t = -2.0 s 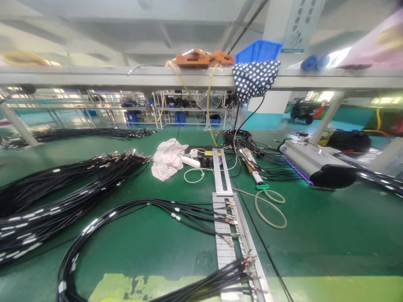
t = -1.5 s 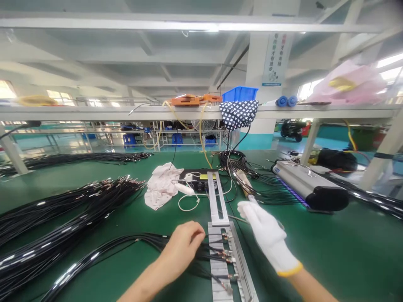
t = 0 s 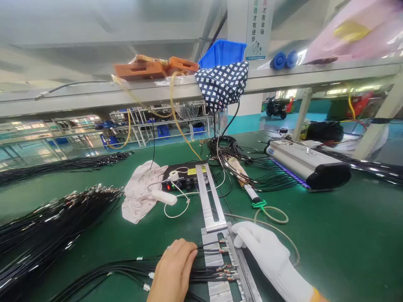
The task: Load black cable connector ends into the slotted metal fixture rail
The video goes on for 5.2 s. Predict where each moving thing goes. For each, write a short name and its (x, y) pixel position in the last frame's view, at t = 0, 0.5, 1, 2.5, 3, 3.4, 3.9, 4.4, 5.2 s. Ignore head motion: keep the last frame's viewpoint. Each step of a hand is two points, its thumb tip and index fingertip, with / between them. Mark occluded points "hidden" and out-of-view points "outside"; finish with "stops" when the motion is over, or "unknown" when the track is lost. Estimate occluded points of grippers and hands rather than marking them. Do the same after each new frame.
black cable with metal connector: (207, 248) (209, 244) (209, 243) (181, 256) (180, 255) (212, 246) (208, 243) stops
left hand: (193, 251)/(198, 251) (186, 248)/(195, 243) (192, 243)/(197, 248) (208, 267)/(215, 255) (209, 261)/(215, 258) (201, 258)/(211, 257) (197, 255)/(198, 263) (192, 251)/(193, 258) (194, 252)/(193, 260)
right hand: (238, 228)/(232, 236) (236, 226)/(230, 233) (236, 226)/(232, 235) (239, 267)/(227, 260) (231, 268)/(221, 264) (238, 235)/(229, 228) (235, 224)/(225, 227) (232, 226)/(224, 228) (231, 227)/(222, 228)

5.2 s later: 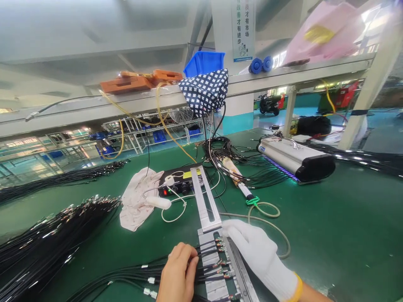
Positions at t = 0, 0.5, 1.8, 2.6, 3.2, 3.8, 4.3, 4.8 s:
left hand: (194, 255)/(195, 263) (198, 257)/(212, 258) (197, 256)/(198, 265) (198, 258)/(203, 263) (202, 258)/(205, 267) (205, 264)/(213, 268) (202, 280)/(216, 269) (199, 292)/(204, 298)
right hand: (229, 227)/(221, 229) (229, 263)/(217, 254) (228, 226)/(220, 227) (227, 229)/(219, 233) (228, 233)/(220, 237) (233, 274)/(224, 270) (229, 265)/(221, 267) (233, 227)/(226, 229)

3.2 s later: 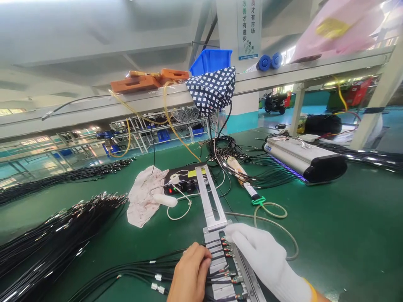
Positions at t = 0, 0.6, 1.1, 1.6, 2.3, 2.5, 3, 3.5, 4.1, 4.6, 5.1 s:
black cable with metal connector: hidden hidden hidden (219, 287) (216, 265) (216, 262) (216, 258) (218, 258) (222, 261) (221, 263) (217, 259)
left hand: (207, 256)/(210, 265) (210, 262)/(218, 266) (208, 277)/(221, 267) (204, 289)/(209, 295) (205, 263)/(208, 271) (203, 259)/(206, 270) (205, 258)/(209, 266) (207, 260)/(213, 269) (213, 270)/(217, 276) (210, 292)/(221, 280) (204, 283)/(208, 286)
right hand: (233, 232)/(225, 236) (239, 273)/(229, 268) (234, 263)/(226, 265) (238, 226)/(230, 228) (237, 228)/(228, 229) (236, 227)/(228, 229) (233, 227)/(225, 230) (232, 233)/(225, 237) (237, 277)/(226, 269) (236, 269)/(229, 273) (239, 226)/(231, 229)

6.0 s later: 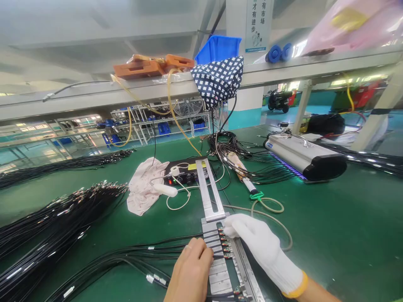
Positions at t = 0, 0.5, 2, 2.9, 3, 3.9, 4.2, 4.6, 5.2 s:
black cable with metal connector: hidden hidden (219, 294) (215, 263) (214, 261) (219, 262) (221, 263) (223, 265) (220, 261)
left hand: (206, 256)/(211, 262) (209, 256)/(213, 265) (201, 298)/(206, 296) (196, 260)/(200, 274) (198, 259)/(203, 272) (205, 269)/(215, 275) (208, 273)/(218, 279) (216, 295)/(222, 285) (209, 292)/(218, 285)
right hand: (232, 221)/(225, 224) (230, 228)/(222, 232) (235, 221)/(225, 227) (233, 219)/(224, 226) (233, 219)/(223, 226) (234, 248)/(224, 251) (238, 277)/(233, 277) (248, 290)/(227, 285) (229, 276)/(232, 285)

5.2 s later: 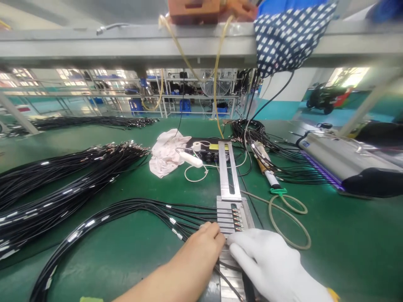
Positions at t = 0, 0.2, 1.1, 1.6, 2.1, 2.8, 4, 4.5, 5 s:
black cable with metal connector: hidden hidden hidden (226, 265) (225, 246) (222, 237) (225, 238) stops
left hand: (213, 254)/(221, 251) (214, 250)/(221, 250) (211, 249)/(218, 250) (211, 255)/(211, 261) (212, 240)/(211, 251) (203, 237)/(203, 245) (211, 244)/(218, 246) (214, 252)/(216, 255) (205, 270)/(215, 262)
right hand: (236, 248)/(235, 256) (234, 248)/(231, 247) (237, 244)/(235, 250) (242, 220)/(236, 228) (259, 200)/(243, 207) (258, 201)/(242, 206) (247, 223)/(242, 232) (233, 263)/(229, 251) (240, 257)/(229, 256)

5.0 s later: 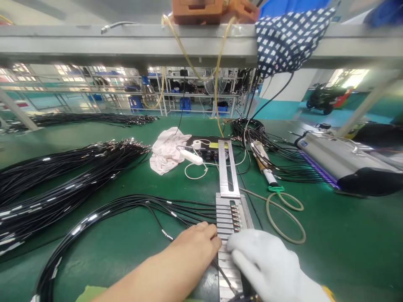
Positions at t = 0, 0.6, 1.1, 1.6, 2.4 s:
left hand: (205, 261)/(215, 255) (216, 236)/(213, 242) (213, 231)/(211, 241) (216, 237)/(215, 246) (210, 257)/(218, 250)
right hand: (239, 250)/(229, 248) (262, 209)/(250, 213) (263, 212)/(249, 215) (259, 217)/(247, 218) (233, 257)/(225, 244)

